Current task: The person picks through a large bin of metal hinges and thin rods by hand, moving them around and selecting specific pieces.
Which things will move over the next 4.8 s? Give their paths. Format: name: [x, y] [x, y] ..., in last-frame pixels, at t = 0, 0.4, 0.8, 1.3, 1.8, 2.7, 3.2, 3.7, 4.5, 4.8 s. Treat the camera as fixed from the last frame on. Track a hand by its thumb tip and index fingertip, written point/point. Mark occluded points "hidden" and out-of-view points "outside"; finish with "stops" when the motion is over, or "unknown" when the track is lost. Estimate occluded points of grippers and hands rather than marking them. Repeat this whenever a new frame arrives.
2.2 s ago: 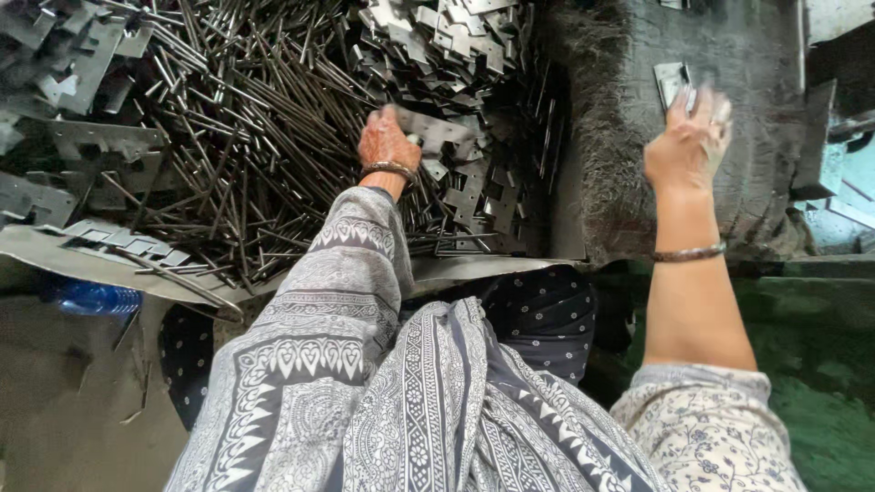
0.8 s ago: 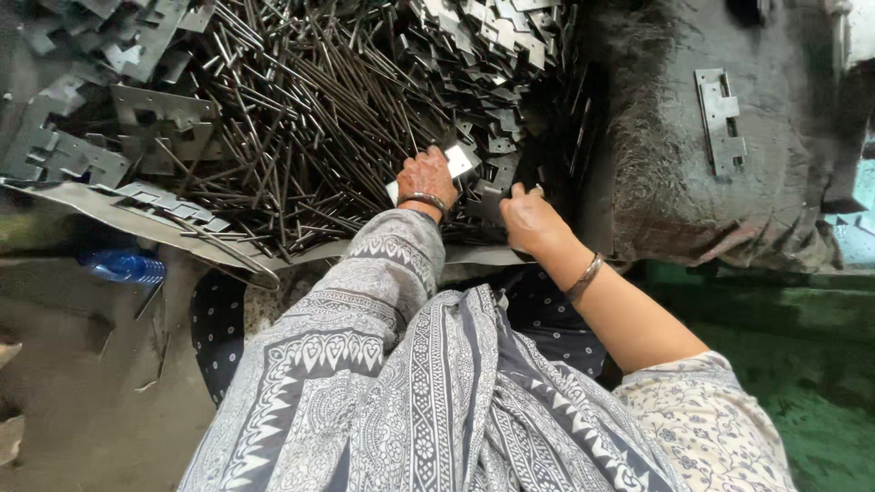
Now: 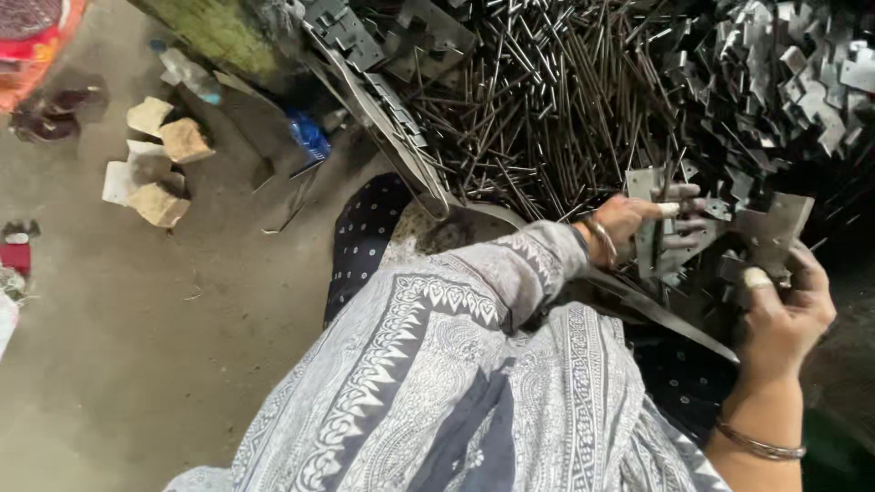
shiny notched hinge leaf: [652, 225] [671, 240] outside outside outside hidden hidden hidden hidden hidden
dull grey notched hinge leaf: [768, 241] [702, 216] outside outside outside hidden hidden hidden hidden hidden
metal tongs with bent tips: hidden hidden hidden hidden hidden [572, 126] [467, 132] [628, 162] [761, 242] [767, 246]
left hand: [659, 197]/[685, 195] [700, 242]/[680, 195] [490, 146]/[473, 100] [362, 180]/[348, 169] [412, 184]/[408, 182] [538, 179]/[530, 164] [471, 207]/[464, 185] [436, 139]/[394, 63] [431, 107]/[395, 84] [416, 92]/[386, 65]
right hand: [748, 267]/[766, 245] [709, 248]/[719, 214] outside outside [772, 269]/[776, 257] [568, 193]/[584, 136] [524, 169]/[494, 109] [643, 228]/[665, 161] [719, 316]/[772, 268] [719, 317]/[764, 269]

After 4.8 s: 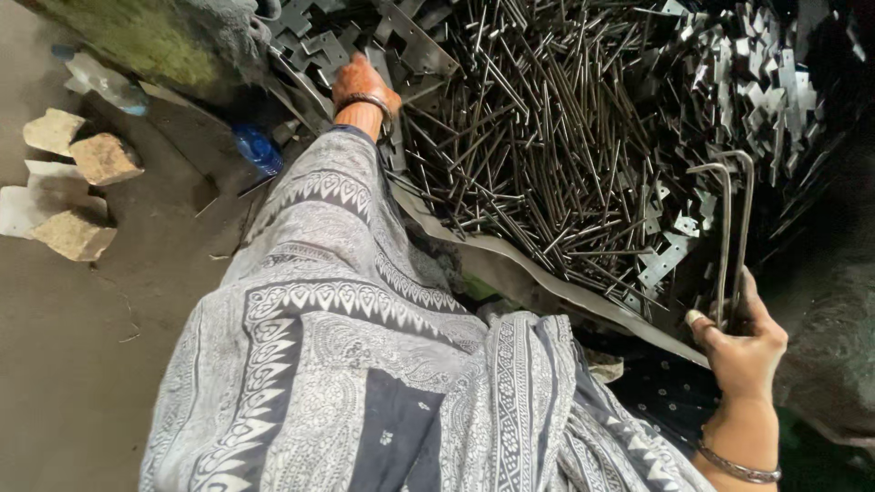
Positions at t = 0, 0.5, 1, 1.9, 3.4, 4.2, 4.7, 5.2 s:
metal tongs with bent tips: [736, 243] [753, 238] [751, 192] [374, 55] [436, 60] [481, 97] [441, 0] [649, 241]
long notched hinge plate: [379, 74] [564, 118] [664, 225] stops
left hand: [390, 95]/[359, 68] [562, 120]/[558, 78] [509, 121]/[495, 63] [393, 135]/[384, 84] [396, 129]/[391, 81] [399, 107]/[376, 73] [383, 103]/[367, 72] [413, 133]/[393, 93]
right hand: [692, 314]/[734, 266] [692, 320]/[742, 274] [696, 270]/[737, 226] [414, 81]/[401, 30] [458, 91]/[466, 51] [518, 145]/[517, 86] [470, 79]/[483, 1] [668, 287]/[688, 242]

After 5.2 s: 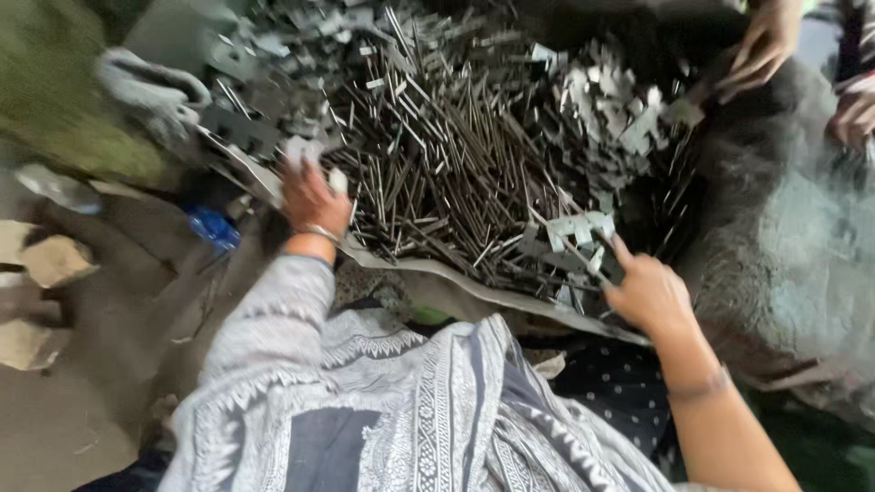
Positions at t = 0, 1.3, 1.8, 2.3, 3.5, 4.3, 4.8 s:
metal tongs with bent tips: [581, 243] [621, 214] [608, 218] [606, 219] [614, 215] [612, 202] [618, 202]
left hand: [340, 179]/[311, 145] [396, 155]/[335, 170] [475, 151]/[440, 144] [458, 174]/[467, 138] [405, 86]/[401, 68] [421, 174]/[381, 147] [424, 176]/[382, 147]
right hand: [607, 284]/[616, 238] [615, 264]/[658, 233] [607, 264]/[645, 229] [610, 267]/[648, 233] [614, 260]/[653, 229] [616, 246]/[653, 216] [619, 246]/[657, 217]

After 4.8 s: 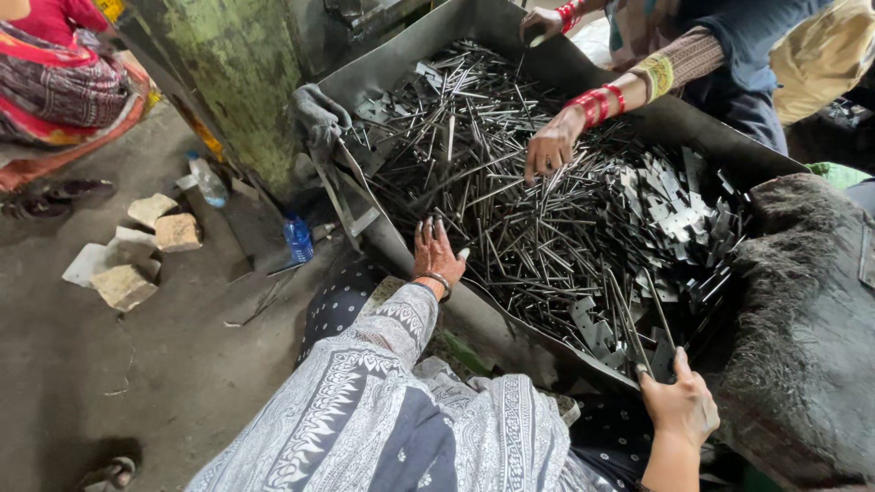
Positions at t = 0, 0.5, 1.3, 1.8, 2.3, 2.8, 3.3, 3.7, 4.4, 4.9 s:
metal tongs with bent tips: [645, 323] [645, 323] [657, 314] [655, 315] [650, 329] [732, 321] [588, 239] [598, 326] [431, 117] [426, 125]
left hand: [466, 251]/[436, 217] [468, 251]/[445, 219] [469, 257]/[450, 231] [472, 253]/[453, 230] [476, 256]/[458, 229] [479, 261]/[458, 238] [483, 265]/[467, 222] [485, 265]/[468, 221] [434, 245]/[436, 221] [442, 253]/[445, 224]
right hand: [640, 367]/[682, 348] [639, 368]/[682, 348] [655, 360]/[694, 335] [653, 360]/[693, 339] [647, 373]/[687, 354] [679, 365]/[726, 357] [585, 279]/[622, 247] [600, 375]/[627, 334] [440, 155]/[463, 127] [447, 158]/[455, 143]

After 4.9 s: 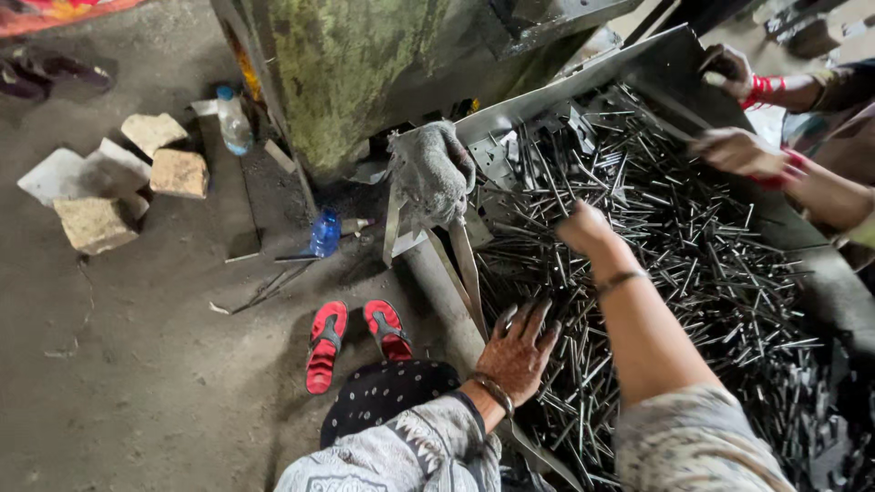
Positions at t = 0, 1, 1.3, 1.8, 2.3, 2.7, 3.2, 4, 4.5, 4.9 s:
metal tongs with bent tips: [554, 178] [772, 452] [603, 242] [549, 173] [702, 380] [777, 476] [543, 181] [641, 320] outside [578, 250]
left hand: [539, 352]/[553, 321] [562, 381]/[565, 299] [565, 378]/[558, 294] [554, 364]/[554, 286] [566, 370]/[569, 290] [563, 376]/[569, 299] [567, 387]/[566, 303] [568, 384]/[568, 297] [562, 380]/[569, 298] [563, 387]/[561, 299]
right hand: [564, 226]/[575, 208] outside/[750, 465] [617, 302]/[640, 255] [571, 225]/[578, 182] [741, 470]/[742, 385] outside [548, 229]/[562, 188] [709, 412]/[694, 324] outside [609, 315]/[615, 260]

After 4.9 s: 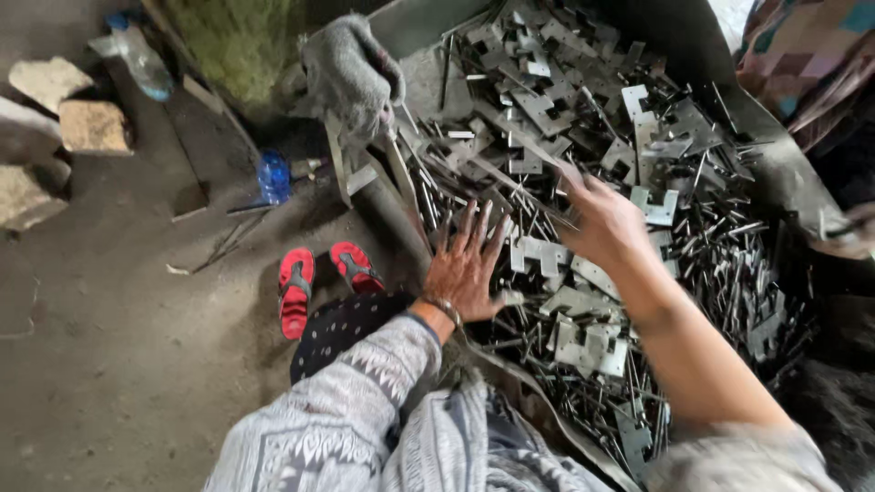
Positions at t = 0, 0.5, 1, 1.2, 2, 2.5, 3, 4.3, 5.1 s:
metal tongs with bent tips: [522, 164] [482, 132] [608, 226] [615, 287] [592, 178] [577, 222] [658, 344] [720, 294] [711, 420]
left hand: [518, 304]/[505, 213] [520, 305]/[505, 217] [514, 297]/[510, 207] [512, 295]/[509, 208] [518, 306]/[505, 216] [514, 307]/[515, 221] [509, 290]/[524, 229] [508, 297]/[509, 244] [514, 273]/[512, 229]
right hand: [560, 227]/[560, 169] [535, 166]/[512, 120] [668, 296]/[643, 230] [658, 381]/[659, 302] [599, 250]/[627, 201] [632, 275]/[618, 224] [683, 420]/[694, 360] [714, 328]/[719, 318] outside/[747, 452]

